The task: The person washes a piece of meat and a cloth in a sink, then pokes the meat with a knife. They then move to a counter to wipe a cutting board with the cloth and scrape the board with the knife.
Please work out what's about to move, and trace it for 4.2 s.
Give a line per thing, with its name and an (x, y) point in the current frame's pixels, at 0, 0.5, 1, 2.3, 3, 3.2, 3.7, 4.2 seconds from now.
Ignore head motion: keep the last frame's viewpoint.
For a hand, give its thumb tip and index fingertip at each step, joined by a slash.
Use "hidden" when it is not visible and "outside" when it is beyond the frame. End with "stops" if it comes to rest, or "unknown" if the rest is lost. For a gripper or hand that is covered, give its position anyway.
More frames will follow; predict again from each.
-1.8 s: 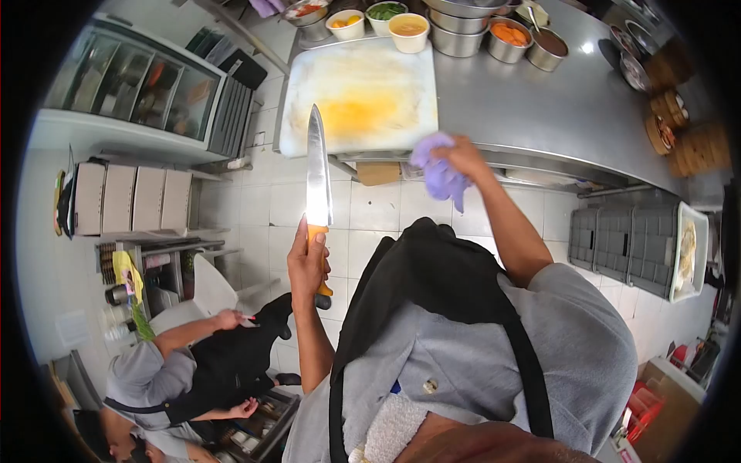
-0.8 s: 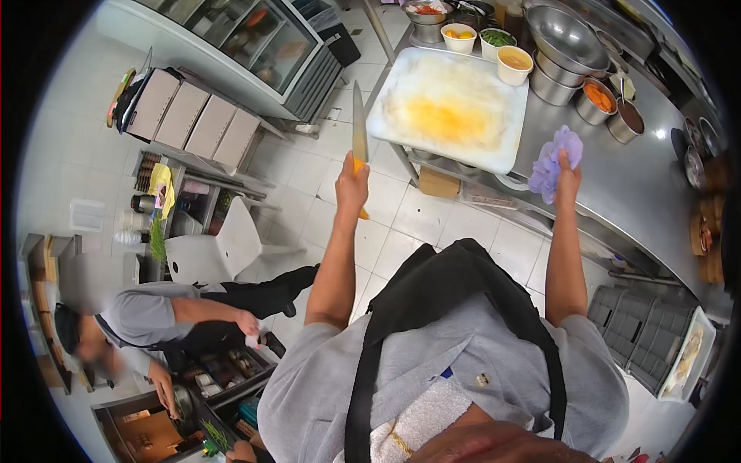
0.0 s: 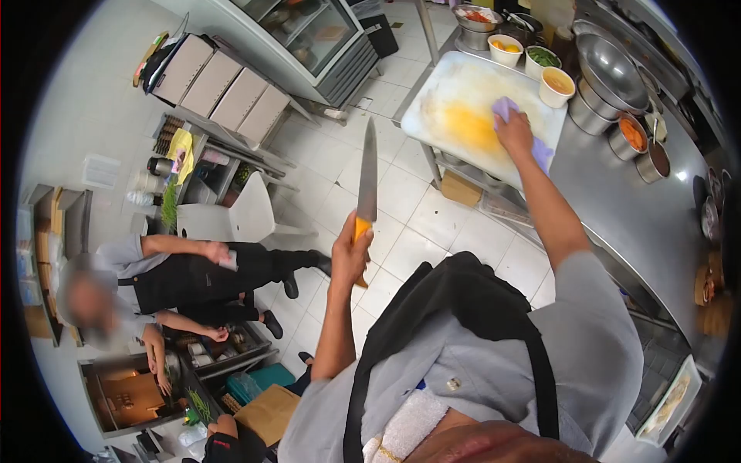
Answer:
chef's knife with yellow handle: (366, 203) (373, 191) (433, 164) (457, 177) (461, 179) (471, 181) (447, 160) (468, 177)
purple cloth: (520, 131) (433, 192) (559, 168) stops
left hand: (371, 229)/(358, 208) (368, 213)/(357, 193) (440, 189)/(434, 172) (452, 192)/(446, 174) (456, 191)/(450, 171) (465, 196)/(458, 176) (445, 173)/(438, 155) (462, 193)/(458, 176)
right hand: (497, 114)/(509, 108) (431, 169)/(425, 168) (566, 163)/(563, 162) (560, 164)/(563, 161) stops

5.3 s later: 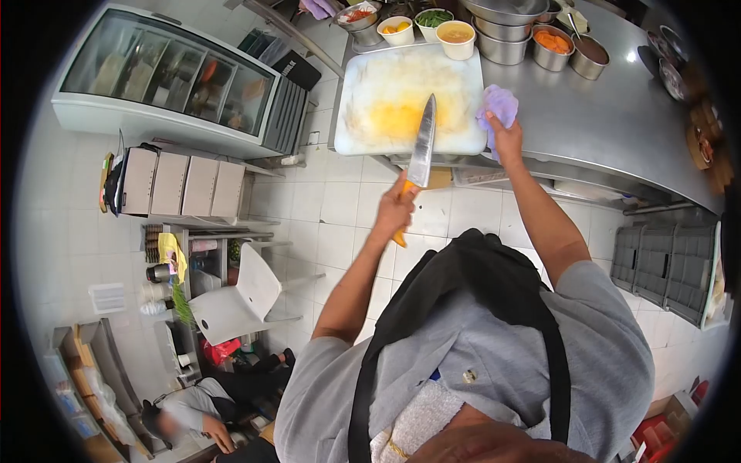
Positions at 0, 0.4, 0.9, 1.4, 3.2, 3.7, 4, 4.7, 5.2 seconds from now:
chef's knife with yellow handle: (418, 168) (398, 156) (386, 159) (476, 163) (373, 119) (435, 128) (377, 132) (406, 175) (368, 171)
purple cloth: (497, 113) (497, 114) (497, 115) (498, 111) (495, 87) (494, 84) (496, 87) (498, 111) (498, 113)
left hand: (416, 183)/(405, 168) (400, 171)/(391, 158) (395, 175)/(386, 162) (478, 174)/(466, 157) (394, 131)/(388, 124) (429, 140)/(421, 129) (382, 140)/(378, 136) (395, 186)/(386, 173) (386, 183)/(376, 171)
right hand: (488, 109)/(493, 104) (490, 110)/(492, 105) (494, 108)/(494, 105) (486, 110)/(492, 105) (495, 71)/(496, 75) (492, 71)/(495, 73) (497, 74)/(497, 75) (500, 101)/(498, 100) (500, 101)/(498, 102)

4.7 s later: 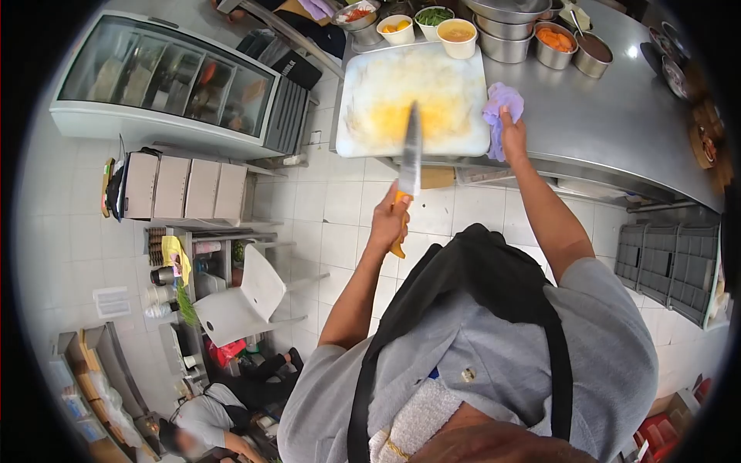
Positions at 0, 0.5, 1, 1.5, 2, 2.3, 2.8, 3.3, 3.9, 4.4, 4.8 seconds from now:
chef's knife with yellow handle: (409, 179) (370, 175) (450, 163) (453, 151) (474, 165) (395, 182) (408, 190) (435, 188) (422, 170) (458, 148) (420, 163)
purple cloth: (501, 112) (501, 114) (501, 114) (503, 113) (503, 113) (494, 83) (498, 233) (452, 187) (607, 196) (645, 145) (514, 166)
left hand: (397, 191)/(388, 177) (388, 188)/(378, 175) (438, 176)/(428, 160) (456, 168)/(444, 151) (470, 180)/(460, 157) (401, 209)/(389, 189) (401, 219)/(395, 194) (431, 221)/(425, 190) (419, 209)/(409, 178) (465, 182)/(445, 162) (437, 196)/(411, 181)
right hand: (503, 103)/(501, 100) (503, 103)/(501, 103) (503, 102)/(502, 103) (505, 100)/(502, 102) (497, 95)/(503, 90) (478, 69)/(494, 58) (490, 209)/(491, 204) (447, 172)/(449, 164) (618, 178)/(617, 170) (646, 130)/(663, 128) (522, 153)/(510, 136)

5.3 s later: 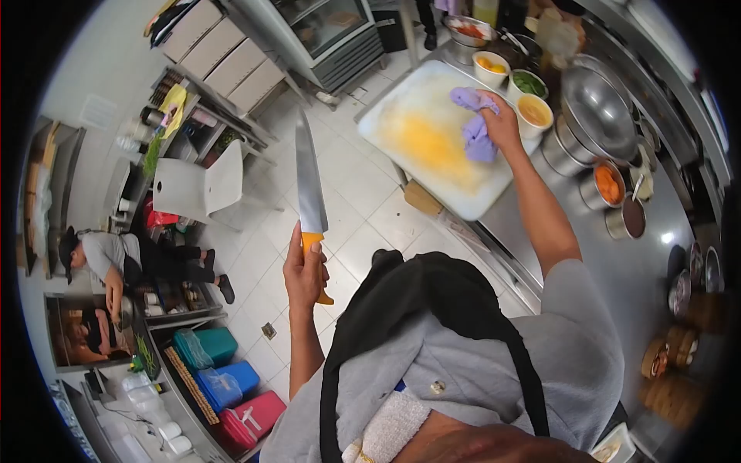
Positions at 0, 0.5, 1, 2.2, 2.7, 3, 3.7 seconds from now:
chef's knife with yellow handle: (311, 208) (241, 177) (232, 154) (376, 75) (335, 39) (316, 49) (342, 19)
purple cloth: (476, 123) (337, 119) (331, 186) (405, 161) (381, 81) (443, 111) (344, 16)
left hand: (314, 241)/(299, 220) (247, 221)/(239, 211) (247, 189)/(243, 179) (383, 112)/(400, 97) (353, 88)/(370, 80) (334, 90)/(349, 83) (343, 39)/(355, 39)
right hand: (483, 107)/(479, 90) (336, 105)/(330, 100) (331, 170)/(329, 168) (418, 151)/(425, 140) (387, 72)/(402, 73) (458, 103)/(474, 114) (345, 10)/(359, 10)

